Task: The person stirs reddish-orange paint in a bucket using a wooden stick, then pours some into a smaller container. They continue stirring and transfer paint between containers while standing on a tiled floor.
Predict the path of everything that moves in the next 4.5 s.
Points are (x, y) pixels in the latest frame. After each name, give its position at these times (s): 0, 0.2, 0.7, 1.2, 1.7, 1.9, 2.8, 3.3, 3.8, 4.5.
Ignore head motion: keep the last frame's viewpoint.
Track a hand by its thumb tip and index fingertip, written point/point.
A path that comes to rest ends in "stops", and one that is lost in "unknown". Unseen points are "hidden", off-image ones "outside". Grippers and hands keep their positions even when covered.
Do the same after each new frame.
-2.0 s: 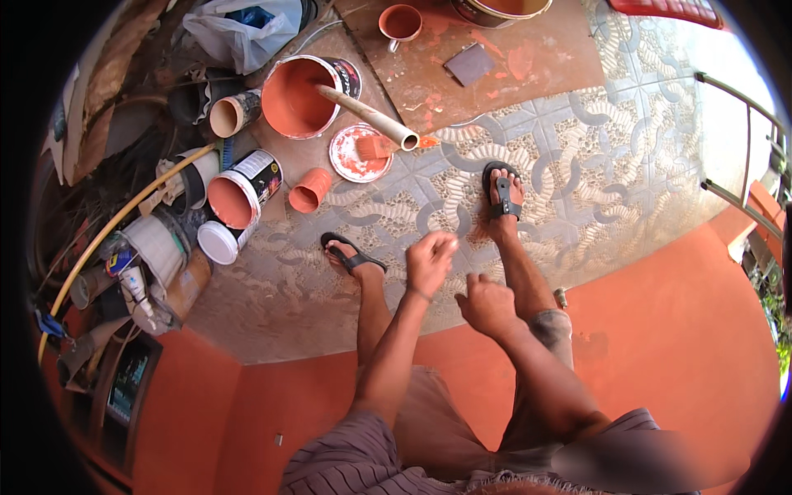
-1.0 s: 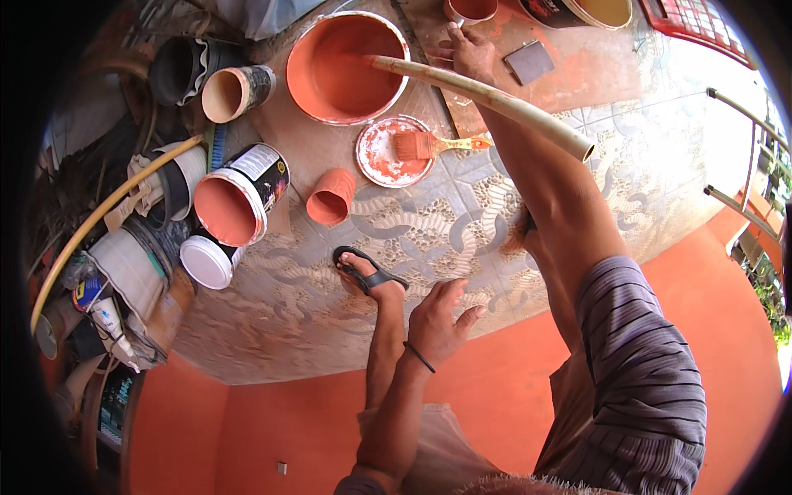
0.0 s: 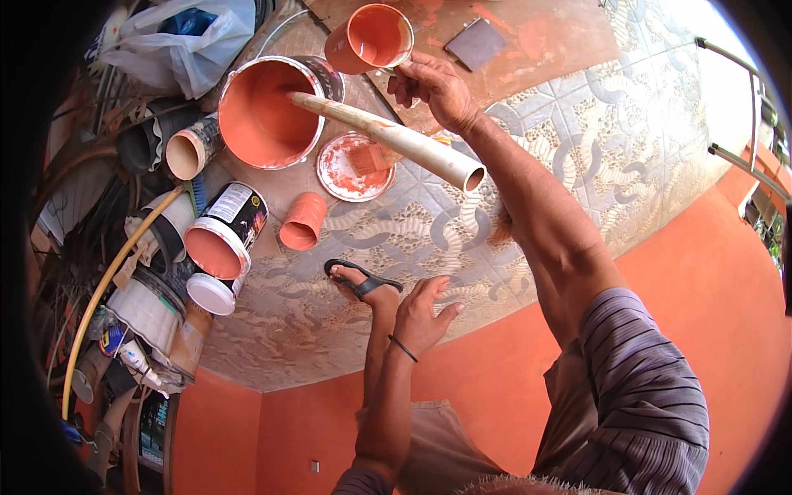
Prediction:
paint-coated mug with handle: (370, 40) (374, 38) (366, 25) (356, 21) (356, 21) (356, 21) (356, 21) (356, 21) (356, 21) (279, 354)
long pale stirring pipe: (386, 131) (386, 131) (386, 131) (386, 131) (294, 170) (251, 178) (317, 137) (341, 169) stops
small open black paint bucket with white label: (225, 233) (225, 233) (225, 233) (225, 233) (225, 233) (225, 233) (225, 233) (225, 233) (227, 235) (219, 298)
left hand: (461, 307)/(446, 278) (463, 307)/(449, 278) (462, 310)/(448, 282) (454, 318)/(440, 288) (465, 329)/(451, 297) (464, 329)/(448, 297) (458, 331)/(443, 301) (387, 317)/(380, 303) (235, 267)/(250, 252) (236, 313)/(233, 317)
right hand: (405, 60)/(396, 76) (404, 61)/(396, 76) (391, 31)/(392, 46) (403, 112)/(432, 63) (296, 149)/(295, 133) (264, 149)/(256, 142) (309, 141)/(313, 116) (409, 52)/(429, 37) (413, 26)/(413, 25) (622, 256)/(583, 226)

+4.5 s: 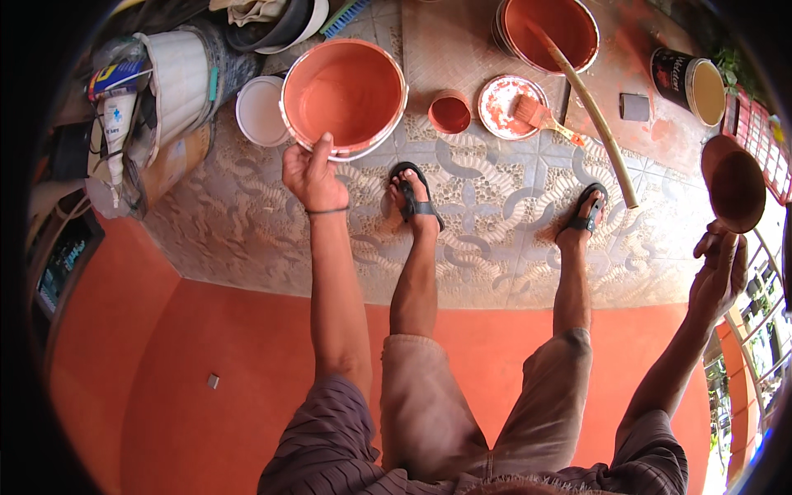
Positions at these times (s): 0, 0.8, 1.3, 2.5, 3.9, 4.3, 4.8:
paint-coated mug with handle: (733, 183) (370, 128) (359, 135) (360, 131) (378, 119) (426, 58) (450, 32)
small open black paint bucket with white label: (343, 99) (275, 212) (267, 214) (270, 203) (296, 182) (337, 148) (350, 83)
left hand: (326, 135)/(313, 137) (285, 243)/(260, 261) (285, 236)/(259, 263) (294, 223)/(268, 250) (285, 215)/(264, 230) (327, 183)/(315, 186) (347, 115)/(336, 117)
right hand: (731, 231)/(716, 221) (401, 141)/(406, 156) (388, 151)/(395, 164) (383, 152)/(393, 158) (405, 136)/(411, 150) (467, 78)/(463, 100) (479, 51)/(474, 65)

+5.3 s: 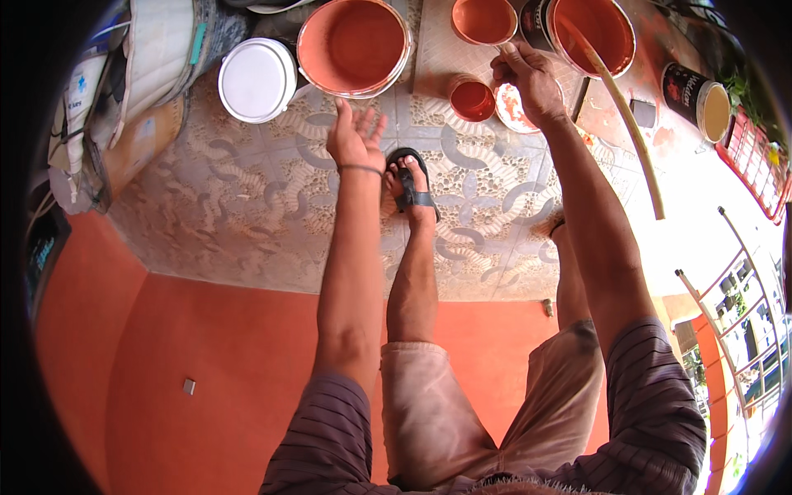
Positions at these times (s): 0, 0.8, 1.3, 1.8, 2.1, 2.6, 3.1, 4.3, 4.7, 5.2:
paint-coated mug with handle: (483, 20) (454, 22) (445, 25) (431, 20) (395, 24) (367, 41) (362, 46) (484, 26) (479, 24) (490, 21)
small open black paint bucket with white label: (354, 47) (354, 47) (354, 47) (354, 47) (354, 47) (354, 47) (354, 47) (354, 47) (355, 46) (371, 52)
left hand: (342, 101)/(352, 106) (497, 213)/(503, 215) (501, 210)/(505, 211) (501, 205)/(506, 206) (492, 201)/(497, 202) (481, 200)/(486, 199) (479, 204)/(482, 203) (346, 105)/(345, 103) (346, 89)/(339, 89) (353, 98)/(334, 98)
right hand: (506, 44)/(494, 55) (483, 40)/(475, 61) (476, 43)/(469, 63) (460, 35)/(462, 48) (415, 33)/(423, 30) (383, 49)/(386, 41) (387, 65)/(388, 60) (511, 53)/(494, 55) (509, 51)/(498, 61) (517, 46)/(502, 58)

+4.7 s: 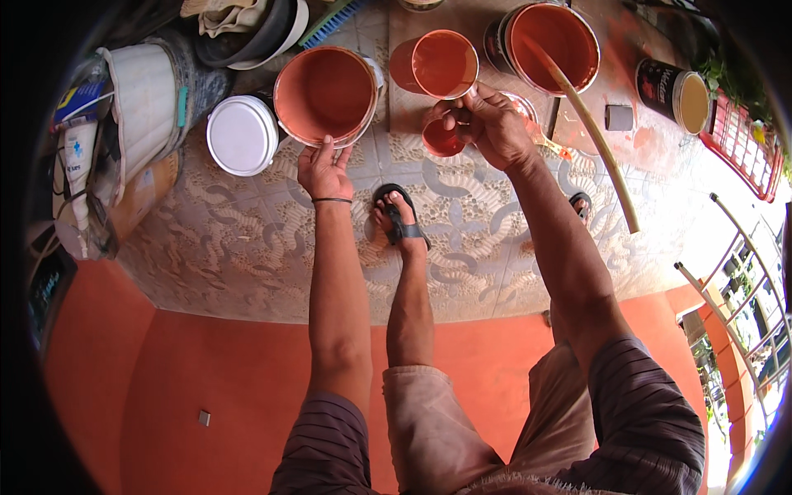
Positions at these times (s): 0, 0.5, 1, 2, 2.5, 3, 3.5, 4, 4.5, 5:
paint-coated mug with handle: (437, 64) (450, 58) (406, 86) (378, 107) (370, 112) (366, 117) (368, 117) (416, 84) (451, 54) (441, 49)
small open black paint bucket with white label: (328, 97) (340, 108) (336, 152) (321, 169) (313, 178) (310, 183) (312, 184) (327, 160) (332, 104) (334, 98)
left hand: (326, 137)/(319, 136) (331, 149)/(314, 151) (330, 201)/(309, 210) (338, 206)/(308, 226) (341, 207)/(310, 228) (340, 208)/(310, 225) (332, 211)/(303, 228) (317, 208)/(307, 208) (330, 144)/(321, 131) (360, 184)/(362, 180)
right hand: (469, 87)/(458, 100) (477, 79)/(464, 93) (435, 92)/(436, 111) (403, 112)/(410, 132) (393, 120)/(400, 140) (389, 125)/(398, 144) (391, 123)/(398, 143) (450, 95)/(444, 114) (473, 65)/(465, 78) (469, 63)/(460, 75)

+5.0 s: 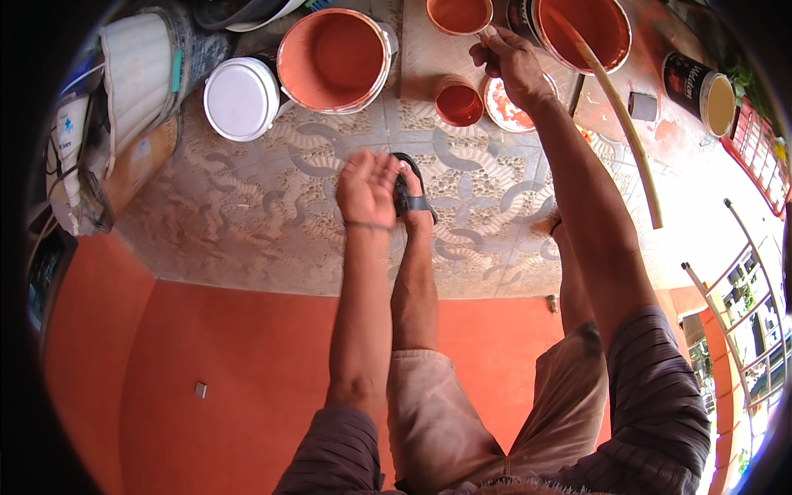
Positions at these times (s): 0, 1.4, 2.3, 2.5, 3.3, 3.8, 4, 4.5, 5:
paint-coated mug with handle: (459, 12) (439, 7) stops
long pale stirring pipe: (620, 111) (620, 111) (667, 74) (659, 69) (622, 49) (652, 41) (652, 37) (653, 19) (649, 14)
small ribbed orange cup: (458, 101) (458, 101) (458, 101) (458, 101) (442, 96) (450, 66) (448, 58) (481, 99) (481, 99)
left hand: (364, 152)/(367, 148) (488, 201)/(498, 201) (519, 232)/(516, 231) (529, 304)/(530, 298) (467, 97)/(424, 75) (471, 76)/(432, 54) (473, 71)/(431, 48) (490, 113)/(483, 105) unknown
right hand: (489, 30)/(479, 43) (491, 42)/(494, 45) (631, 58)/(636, 53) (634, 47)/(641, 39) (642, 36)/(638, 32) (630, 33)/(627, 26) (632, 28)/(633, 20) (629, 13)/(630, 7) (647, 7)/(647, 6)

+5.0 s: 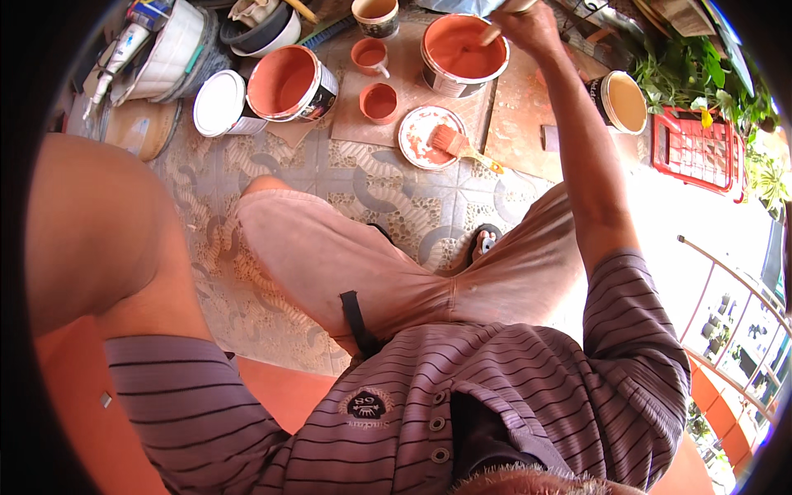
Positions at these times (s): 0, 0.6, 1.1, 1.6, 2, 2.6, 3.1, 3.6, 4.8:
long pale stirring pipe: (507, 15) (514, 26) (505, 29) (502, 20) (505, 20) (515, 16) (538, 39) (528, 71) (494, 19)
right hand: (505, 11)/(509, 12) (497, 30)/(501, 34) (491, 29)/(492, 30) (482, 19)/(486, 24) (487, 23)/(491, 27) (499, 15)/(500, 16) (516, 35)/(515, 36) (508, 59)/(509, 63) (478, 25)/(480, 27)

